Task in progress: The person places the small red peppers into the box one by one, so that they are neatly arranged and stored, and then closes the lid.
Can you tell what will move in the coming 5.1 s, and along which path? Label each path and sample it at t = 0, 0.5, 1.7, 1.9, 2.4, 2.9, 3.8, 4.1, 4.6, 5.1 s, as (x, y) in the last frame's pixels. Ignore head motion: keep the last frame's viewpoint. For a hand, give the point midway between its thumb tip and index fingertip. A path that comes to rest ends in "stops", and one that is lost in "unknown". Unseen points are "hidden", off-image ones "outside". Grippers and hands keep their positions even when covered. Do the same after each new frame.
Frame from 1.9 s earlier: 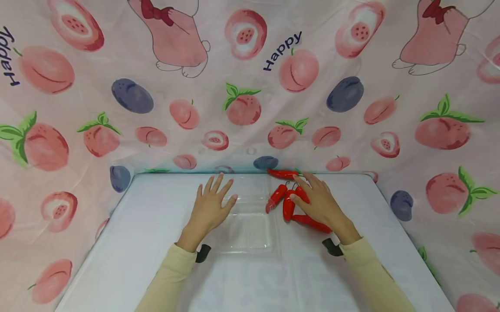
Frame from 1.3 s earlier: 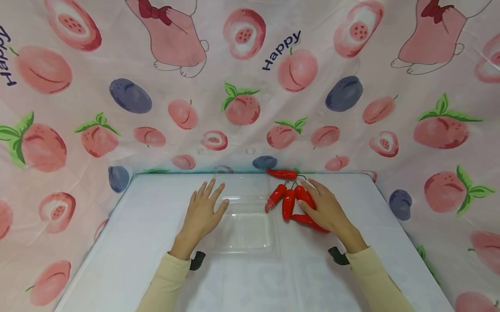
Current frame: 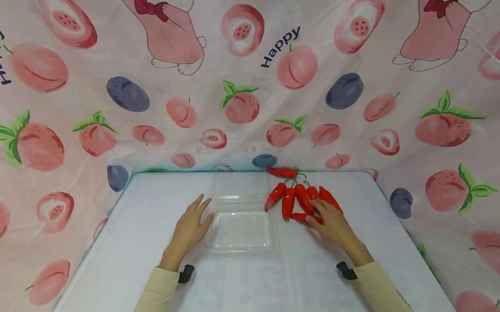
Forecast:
red chili pepper: (307, 219) (307, 219) (309, 220) (309, 220) (310, 218) (309, 214) (296, 206) (290, 205) (278, 203) (267, 208)
right hand: (309, 211) (312, 217) (312, 222) (312, 222) (314, 221) (311, 216) (296, 208) (291, 207) (280, 205) (270, 210)

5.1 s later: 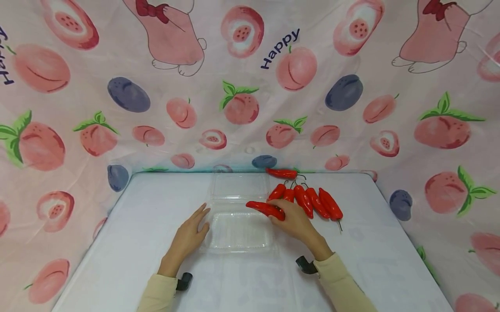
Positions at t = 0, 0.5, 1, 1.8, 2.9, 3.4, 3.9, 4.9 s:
red chili pepper: (266, 209) (258, 212) (251, 215) (247, 217) (240, 219) (235, 226) (233, 231) (231, 242)
right hand: (270, 211) (260, 214) (254, 216) (250, 219) (243, 221) (239, 229) (237, 233) (237, 239)

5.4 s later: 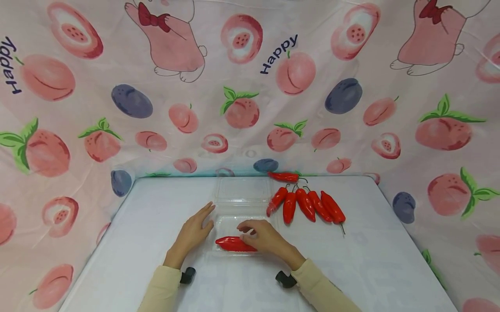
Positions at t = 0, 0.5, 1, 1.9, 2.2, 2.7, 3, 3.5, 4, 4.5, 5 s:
right hand: (240, 234) (247, 227) (255, 220) (272, 212) (276, 212) (286, 211) (293, 209) (307, 205) (315, 203) (324, 201) (331, 201)

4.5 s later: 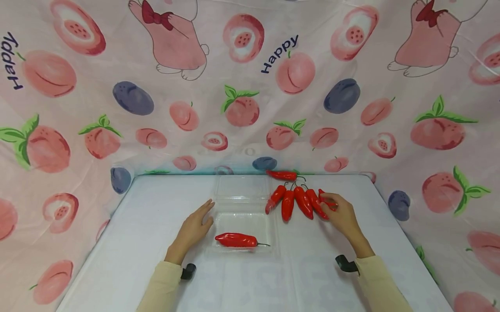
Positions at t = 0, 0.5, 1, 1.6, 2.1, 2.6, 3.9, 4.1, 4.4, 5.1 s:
red chili pepper: (330, 204) (330, 204) (330, 204) (328, 204) (329, 204) (331, 203) (326, 194) (324, 193) (322, 193) (313, 195)
right hand: (322, 199) (329, 199) (333, 199) (334, 202) (334, 204) (336, 203) (332, 194) (329, 194) (327, 194) (317, 197)

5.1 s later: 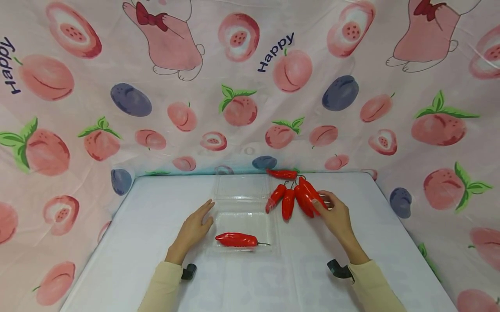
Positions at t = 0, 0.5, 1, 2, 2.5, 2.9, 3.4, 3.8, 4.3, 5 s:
red chili pepper: (312, 193) (305, 195) (298, 196) (281, 204) (270, 210) (262, 213) (255, 214) (248, 217) (240, 219) (237, 222)
right hand: (317, 196) (310, 195) (303, 198) (287, 206) (276, 210) (268, 213) (260, 215) (254, 217) (247, 218) (243, 221)

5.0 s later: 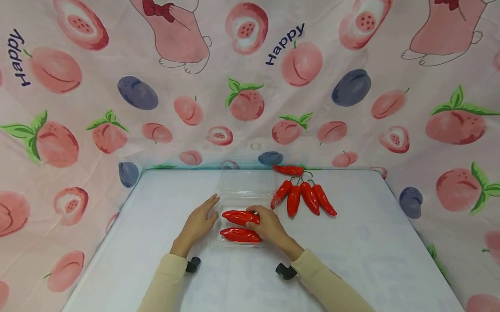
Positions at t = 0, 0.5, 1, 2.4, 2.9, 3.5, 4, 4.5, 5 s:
right hand: (248, 217) (247, 219) (246, 222) (248, 213) (254, 209) (264, 206) (272, 204) (280, 202) (290, 200)

